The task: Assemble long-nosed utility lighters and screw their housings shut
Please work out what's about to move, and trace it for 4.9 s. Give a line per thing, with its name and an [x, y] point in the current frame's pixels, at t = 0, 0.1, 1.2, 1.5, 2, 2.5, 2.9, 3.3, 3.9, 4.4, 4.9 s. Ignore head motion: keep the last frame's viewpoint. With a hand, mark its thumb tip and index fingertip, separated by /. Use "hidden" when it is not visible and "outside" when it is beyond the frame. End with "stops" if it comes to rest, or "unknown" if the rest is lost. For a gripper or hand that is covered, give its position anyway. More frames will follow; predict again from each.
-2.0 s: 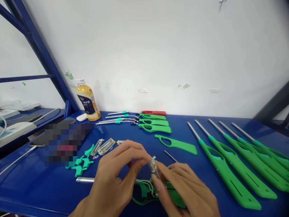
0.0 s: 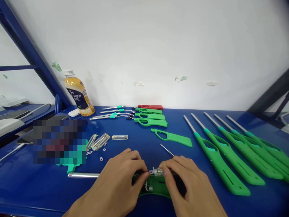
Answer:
green lighter body with metal nozzle: [144, 187] [144, 186] [140, 189] [140, 191] stops
clear fuel tank: [159, 172] [159, 173] [155, 172] [154, 174] [151, 174] [152, 173] [152, 174] [151, 175] [152, 174] stops
left hand: [144, 169]/[148, 181] [143, 168]/[147, 179] [137, 170]/[148, 174] [137, 172]/[147, 176] [136, 172]/[145, 175] [137, 172]/[146, 172] [136, 171]/[143, 177] [136, 172]/[142, 178] [136, 170]/[143, 175] [134, 172]/[144, 179] [137, 171]/[145, 175]
right hand: [165, 168]/[163, 174] [165, 168]/[163, 175] [162, 169]/[154, 166] [163, 171]/[155, 171] [160, 173]/[150, 169] [163, 172]/[154, 171] stops

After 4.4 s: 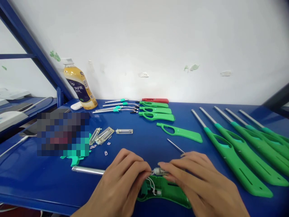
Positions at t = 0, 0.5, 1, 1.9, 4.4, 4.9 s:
clear fuel tank: [161, 172] [162, 171] [161, 173] [161, 173] [169, 183] [168, 183]
left hand: [141, 168]/[152, 175] [144, 167]/[153, 172] [140, 170]/[151, 178] [142, 167]/[149, 176] [148, 193]/[154, 178] [147, 192]/[160, 185]
right hand: [172, 171]/[159, 168] [172, 169]/[161, 167] [170, 170]/[160, 169] [172, 173]/[161, 170] [177, 184]/[166, 174] [176, 186]/[164, 175]

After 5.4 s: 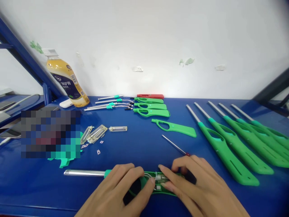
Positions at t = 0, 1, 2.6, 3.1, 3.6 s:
green lighter body with metal nozzle: [143, 183] hidden [134, 185] stops
clear fuel tank: [163, 178] [176, 175] hidden hidden hidden
green housing cover: [176, 128] [173, 127] [155, 182] stops
right hand: [172, 181]/[161, 170] [198, 137]/[172, 125] unknown

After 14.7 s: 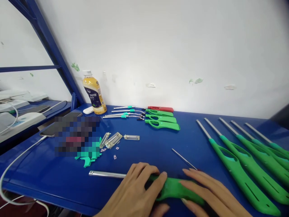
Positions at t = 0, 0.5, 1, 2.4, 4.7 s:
green lighter body with metal nozzle: [154, 186] [149, 185] hidden [155, 184] [145, 180]
green housing cover: [172, 188] [170, 189] hidden [176, 186] [163, 183]
screwdriver with red and clear handle: [195, 168] [195, 168] [195, 168] [260, 178] [225, 182]
left hand: [164, 199]/[168, 175] [112, 144]/[117, 144] [116, 139]/[116, 145] [171, 172]/[178, 183] [186, 181]/[192, 186]

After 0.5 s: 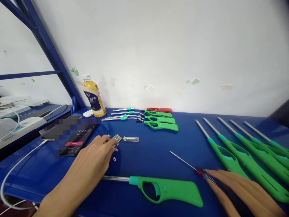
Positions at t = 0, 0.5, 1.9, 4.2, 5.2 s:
green lighter body with metal nozzle: [149, 187] hidden [154, 185] [144, 181] [149, 186]
green housing cover: [170, 190] hidden [174, 187] [163, 184] [166, 185]
screwdriver with red and clear handle: [197, 171] [197, 171] [255, 175] [222, 181] [209, 172]
left hand: [112, 147]/[117, 146] [116, 141]/[116, 147] [169, 173]/[176, 184] [185, 181]/[192, 186] [174, 188]/[179, 177]

